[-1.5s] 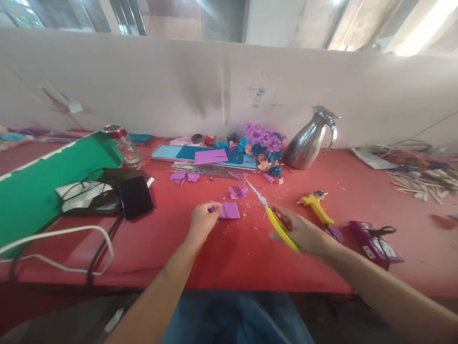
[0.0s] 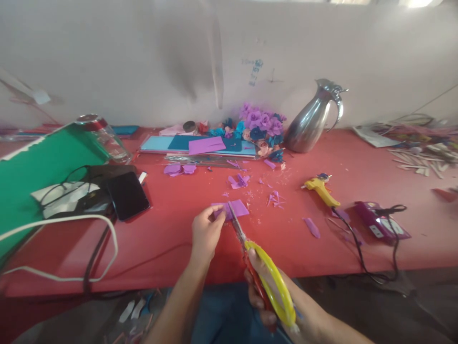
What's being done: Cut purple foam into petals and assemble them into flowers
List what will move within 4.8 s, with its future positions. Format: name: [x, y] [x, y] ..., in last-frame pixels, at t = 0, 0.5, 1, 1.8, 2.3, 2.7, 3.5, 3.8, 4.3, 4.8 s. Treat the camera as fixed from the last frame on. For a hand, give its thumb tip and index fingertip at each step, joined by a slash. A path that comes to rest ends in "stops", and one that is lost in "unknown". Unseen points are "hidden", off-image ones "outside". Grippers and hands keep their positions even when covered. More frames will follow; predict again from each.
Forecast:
yellow and red handled scissors: [256, 260] [253, 263] [254, 260] [251, 258] [255, 200] [277, 199] stops
folded purple foam piece: [225, 211] [224, 212] [223, 213] [221, 212] [193, 171] [223, 183] [234, 180] stops
left hand: [225, 211]/[225, 207] [226, 213]/[225, 209] [227, 214]/[225, 209] [221, 212]/[219, 209] [197, 176]/[190, 165] [226, 188]/[221, 177] [162, 172]/[164, 171] unknown
right hand: [253, 249]/[249, 276] [246, 255]/[245, 275] [248, 244]/[243, 275] [243, 245]/[242, 274] [255, 205]/[256, 199] [224, 184]/[224, 181] [236, 180]/[236, 182] stops

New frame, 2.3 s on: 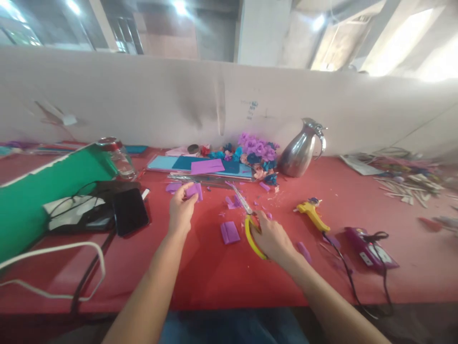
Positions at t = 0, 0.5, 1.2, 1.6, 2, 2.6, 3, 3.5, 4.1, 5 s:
yellow and red handled scissors: [250, 222] [272, 221] stops
folded purple foam piece: [195, 191] [221, 204] [231, 202] [232, 200] [231, 201] [232, 201] [237, 198] [235, 201] [232, 204] [230, 206]
left hand: [198, 196]/[192, 185] [223, 208]/[220, 198] [166, 190]/[168, 190] unknown
right hand: [250, 227]/[251, 220] [222, 204]/[222, 202] [233, 202]/[233, 203] [233, 199]/[233, 203] [233, 201]/[232, 204] [232, 201]/[232, 202] [237, 197]/[236, 199] [235, 201]/[232, 202] [234, 201]/[234, 204] [232, 204]/[232, 207]

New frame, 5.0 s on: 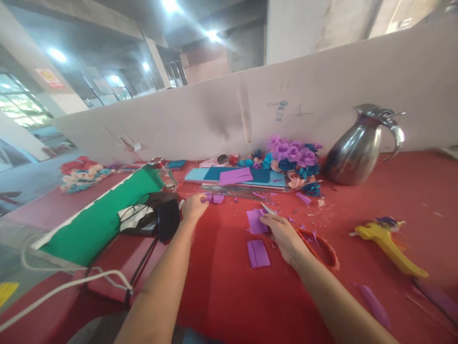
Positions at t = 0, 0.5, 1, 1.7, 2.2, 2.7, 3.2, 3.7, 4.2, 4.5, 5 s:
yellow and red handled scissors: [312, 244] [312, 244] [312, 244] [312, 244] [312, 244] [312, 244] [312, 244] [312, 244] [312, 244] [312, 244] [294, 242]
folded purple foam piece: [257, 221] [257, 221] [256, 222] [263, 205] [261, 206] [256, 214] [254, 216] [252, 220] [253, 223] [254, 224] [241, 212]
small purple foam petal: [205, 198] [205, 199] [198, 190] hidden hidden hidden hidden hidden hidden hidden hidden
left hand: [205, 202]/[206, 200] [204, 199]/[204, 201] [196, 192]/[196, 193] [258, 223]/[266, 219] [258, 225]/[266, 223] [252, 216]/[255, 215] [253, 220]/[252, 219] [252, 219]/[249, 214] [255, 226]/[250, 219] [259, 229]/[254, 230] [243, 213]/[242, 211]
right hand: [259, 219]/[260, 222] [259, 218]/[258, 221] [259, 219]/[259, 222] [268, 209]/[270, 214] [263, 213]/[262, 213] [257, 218]/[256, 214] [255, 221]/[255, 212] [256, 223]/[256, 216] [259, 220]/[263, 211] [256, 221]/[259, 211] [305, 249]/[304, 235]

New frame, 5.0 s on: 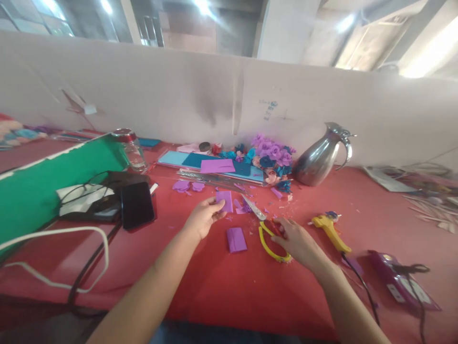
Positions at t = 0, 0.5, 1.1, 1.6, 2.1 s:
yellow and red handled scissors: [268, 230] [269, 223] [254, 204] stops
folded purple foam piece: [224, 202] [218, 197] [236, 208] stops
left hand: [226, 203]/[224, 201] [222, 198]/[220, 198] [243, 213]/[242, 207] [245, 214]/[243, 208] [242, 211]/[241, 205]
right hand: [275, 236]/[274, 224] [267, 230]/[266, 211] [243, 212]/[251, 200] stops

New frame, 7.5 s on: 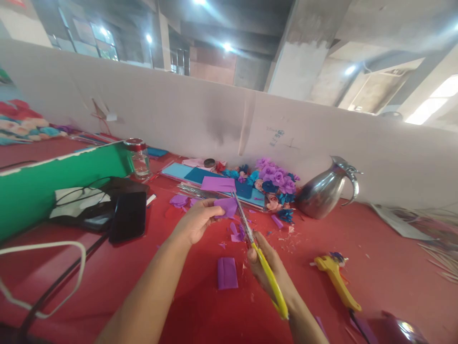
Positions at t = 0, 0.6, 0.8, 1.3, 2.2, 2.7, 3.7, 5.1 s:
yellow and red handled scissors: [259, 256] [258, 258] [257, 258] [267, 243] [279, 241] [276, 241] [258, 247] [274, 235]
folded purple foam piece: [225, 207] [223, 205] [221, 203] [231, 211] [260, 222] [255, 225] [231, 209] [246, 224]
left hand: [225, 212]/[226, 209] [221, 209]/[223, 205] [218, 208]/[218, 205] [226, 215]/[229, 211] [262, 233]/[260, 229] [261, 227]/[259, 225] [237, 208]/[233, 204] [250, 223]/[248, 217]
right hand: [248, 249]/[245, 247] [243, 252]/[243, 253] [241, 255]/[244, 257] [253, 240]/[255, 238] [264, 233]/[273, 229] [260, 238]/[272, 228] [249, 247]/[260, 227] [262, 232]/[263, 228]

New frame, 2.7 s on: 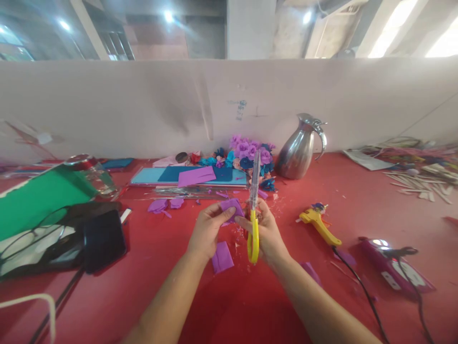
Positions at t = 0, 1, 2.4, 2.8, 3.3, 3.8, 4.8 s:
yellow and red handled scissors: [253, 218] [240, 228] [251, 213] [257, 215] [259, 213] [261, 212] [252, 222]
folded purple foam piece: [230, 209] [203, 201] [223, 211] [232, 218] [234, 219] [234, 212] [208, 203]
small purple foam petal: hidden hidden [218, 209] [228, 215] [224, 215] [203, 216] [146, 221]
left hand: [237, 209]/[236, 207] [208, 199]/[204, 196] [226, 209]/[224, 204] [236, 222]/[237, 214] [229, 214]/[229, 213] [184, 207]/[180, 197] [212, 202]/[209, 199]
right hand: [237, 220]/[249, 206] [232, 231]/[238, 209] [238, 213]/[242, 208] [241, 214]/[247, 205] [245, 212]/[251, 204] [246, 210]/[254, 203] [239, 223]/[244, 202]

